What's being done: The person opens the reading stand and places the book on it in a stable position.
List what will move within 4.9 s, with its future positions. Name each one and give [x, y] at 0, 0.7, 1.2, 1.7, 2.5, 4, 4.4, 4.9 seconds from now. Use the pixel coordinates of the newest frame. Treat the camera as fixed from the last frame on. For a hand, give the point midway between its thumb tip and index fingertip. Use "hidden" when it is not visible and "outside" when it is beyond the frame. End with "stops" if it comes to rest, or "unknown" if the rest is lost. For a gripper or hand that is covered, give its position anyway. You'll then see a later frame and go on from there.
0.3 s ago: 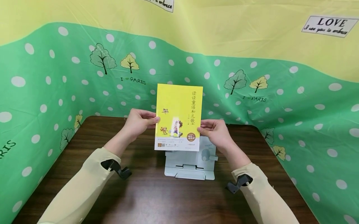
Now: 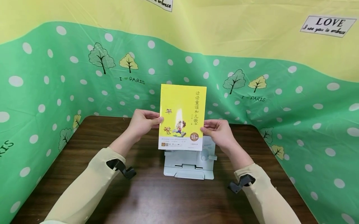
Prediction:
yellow children's book: [182, 117] [189, 119] [191, 121] [192, 123] [193, 127] [192, 134] [192, 136] [192, 139]
left hand: [168, 118] [175, 120] [178, 122] [179, 124] [180, 127] [179, 135] [179, 136] [179, 139]
right hand: [206, 126] [211, 128] [213, 129] [214, 131] [215, 136] [215, 143] [215, 145] [214, 147]

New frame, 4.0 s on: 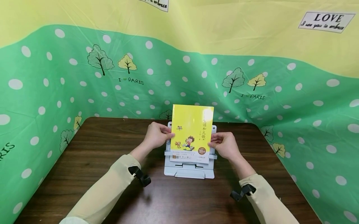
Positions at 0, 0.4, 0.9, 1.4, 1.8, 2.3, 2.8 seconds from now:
yellow children's book: [191, 134] [192, 136] [192, 138] [192, 139] stops
left hand: [178, 134] [179, 136] [178, 138] [178, 140] stops
right hand: [215, 142] [214, 144] [214, 146] stops

